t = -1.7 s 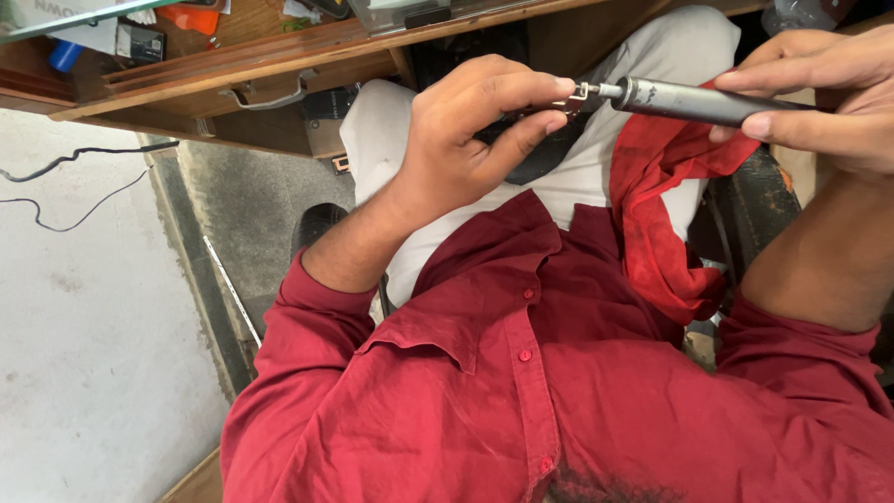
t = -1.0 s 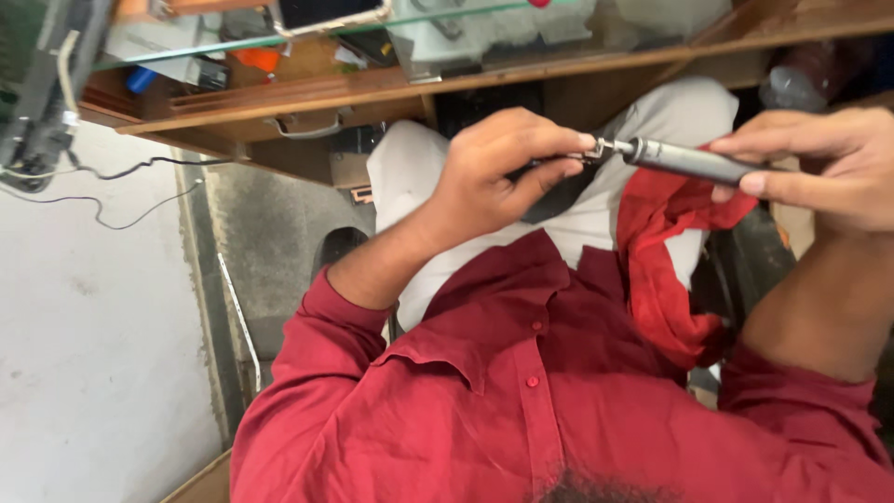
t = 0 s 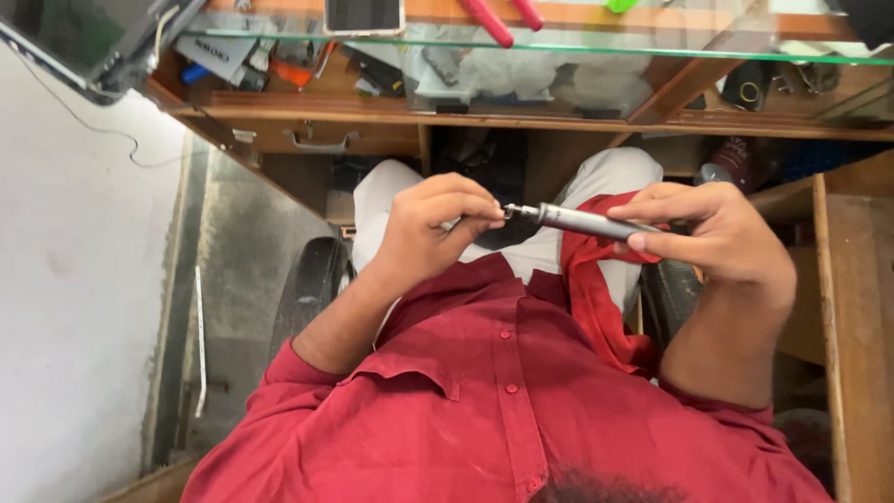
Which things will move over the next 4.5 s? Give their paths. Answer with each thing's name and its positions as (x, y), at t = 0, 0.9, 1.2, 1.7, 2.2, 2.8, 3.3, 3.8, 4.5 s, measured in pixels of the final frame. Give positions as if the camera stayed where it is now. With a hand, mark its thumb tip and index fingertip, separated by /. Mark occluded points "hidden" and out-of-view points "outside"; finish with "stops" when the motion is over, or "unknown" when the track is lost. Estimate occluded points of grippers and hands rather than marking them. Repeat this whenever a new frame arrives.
grey pen-shaped rotary tool: (592, 225) (587, 226) (590, 223) (595, 223) (589, 220) (594, 226) (602, 232) stops
small metal hinge bracket: (492, 215) (498, 203) (497, 203) (505, 202) (490, 200) (490, 207) (490, 209) (493, 217) (493, 217)
left hand: (495, 221)/(492, 213) (489, 205)/(488, 204) (495, 207)/(488, 202) (506, 214)/(499, 200) (500, 210)/(500, 183) (503, 217)/(510, 192) (504, 214)/(510, 194) (509, 229)/(513, 202) (509, 227)/(514, 201)

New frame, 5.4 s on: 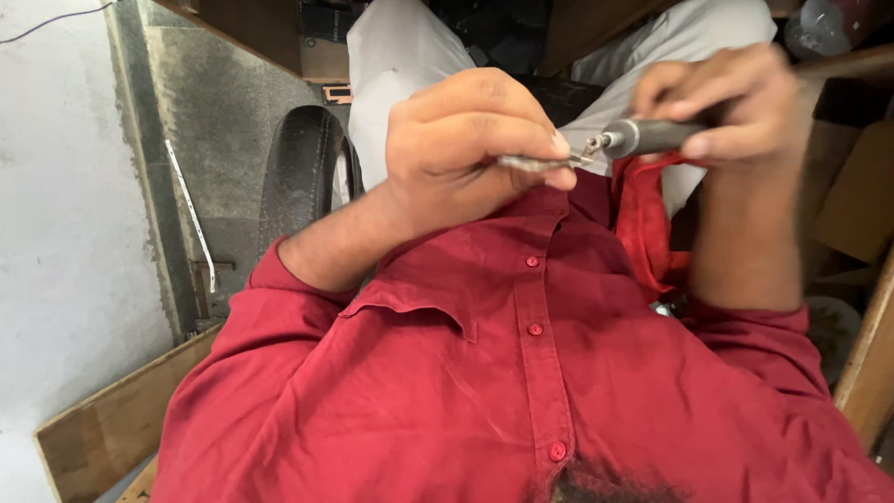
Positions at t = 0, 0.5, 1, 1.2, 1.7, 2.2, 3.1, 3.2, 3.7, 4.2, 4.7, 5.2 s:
grey pen-shaped rotary tool: (664, 136) (558, 177) (553, 191) (547, 194) (542, 181) stops
small metal hinge bracket: (545, 163) (527, 95) (549, 97) (550, 89) (537, 60) (533, 57) (535, 67) (536, 65) (537, 63) stops
left hand: (574, 177)/(554, 143) (521, 118)/(538, 116) (542, 112)/(550, 135) (535, 90)/(547, 124) (518, 40)/(536, 87) (514, 40)/(537, 76) (522, 51)/(543, 90) (523, 47)/(542, 88) stops
right hand: (686, 158)/(671, 114) (543, 208)/(537, 179) (543, 229)/(534, 183) (536, 237)/(529, 172) (539, 222)/(561, 144) (540, 225)/(566, 162) (528, 236)/(508, 246) stops

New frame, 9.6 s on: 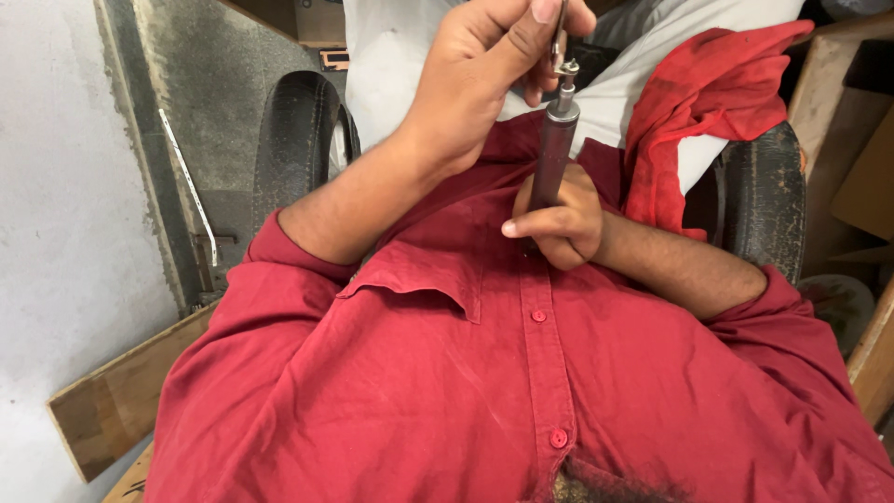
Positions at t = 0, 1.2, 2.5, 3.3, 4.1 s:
grey pen-shaped rotary tool: (552, 162) (557, 157) (615, 156) (614, 217) (587, 164)
small metal hinge bracket: (560, 31) (566, 39) (601, 100) (565, 153) (546, 97)
left hand: (543, 8)/(571, 40) (547, 16)/(577, 25) (585, 108)/(594, 113) (564, 145)/(561, 168) (591, 68)/(568, 94)
right hand: (532, 218)/(512, 227) (532, 215)/(512, 224) (637, 134)/(612, 123) (604, 184)/(596, 218) (565, 154)/(550, 142)

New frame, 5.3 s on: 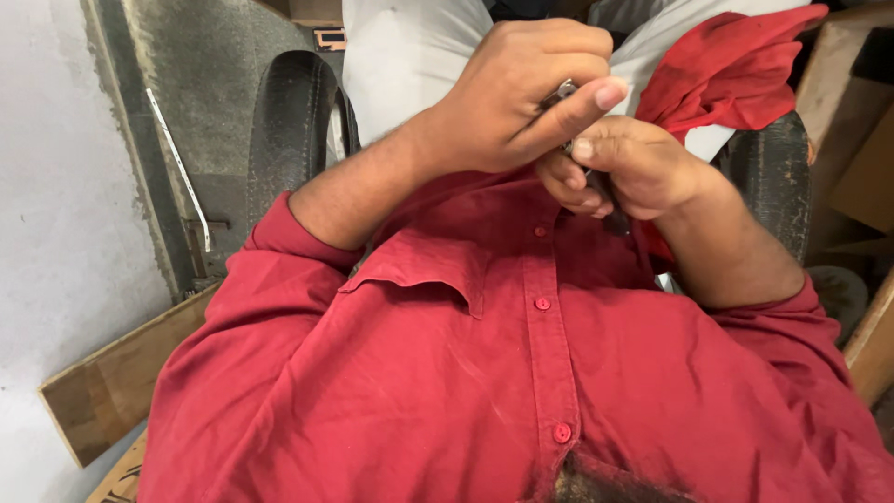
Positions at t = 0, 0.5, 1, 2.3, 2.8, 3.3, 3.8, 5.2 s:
grey pen-shaped rotary tool: (602, 187) (604, 124) (598, 122) (620, 159) (619, 98) (616, 97) (623, 66) hidden
small metal hinge bracket: (562, 98) (556, 52) (556, 49) hidden (534, 24) (540, 42) (546, 65) outside
left hand: (609, 83)/(586, 89) (604, 25)/(589, 48) (602, 21)/(582, 47) (359, 22)/(347, 51) outside/(512, 62) outside/(502, 83) outside/(502, 103) outside
right hand: (583, 142)/(576, 182) (575, 111)/(589, 97) (582, 105)/(583, 101) (608, 107)/(595, 129) (690, 27)/(657, 36) (658, 33)/(633, 30) (651, 43)/(625, 38) unknown

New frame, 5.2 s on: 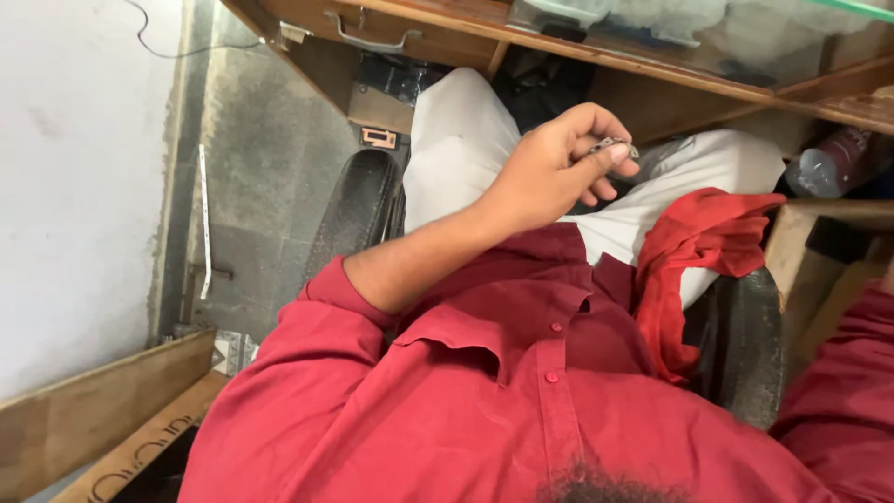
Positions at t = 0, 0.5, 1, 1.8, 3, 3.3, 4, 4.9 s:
small metal hinge bracket: (610, 147) (611, 150) (602, 136) (605, 156) (611, 157) (608, 157) (555, 152) (599, 187)
white toothbrush: hidden hidden hidden (671, 214) (661, 208) (652, 210) hidden (702, 189)
left hand: (617, 149)/(619, 143) (608, 149)/(614, 137) (601, 139)/(602, 124) (601, 159)/(589, 158) (600, 166)/(596, 161) (599, 165)/(596, 162) (582, 149)/(578, 151) (586, 156)/(614, 183)

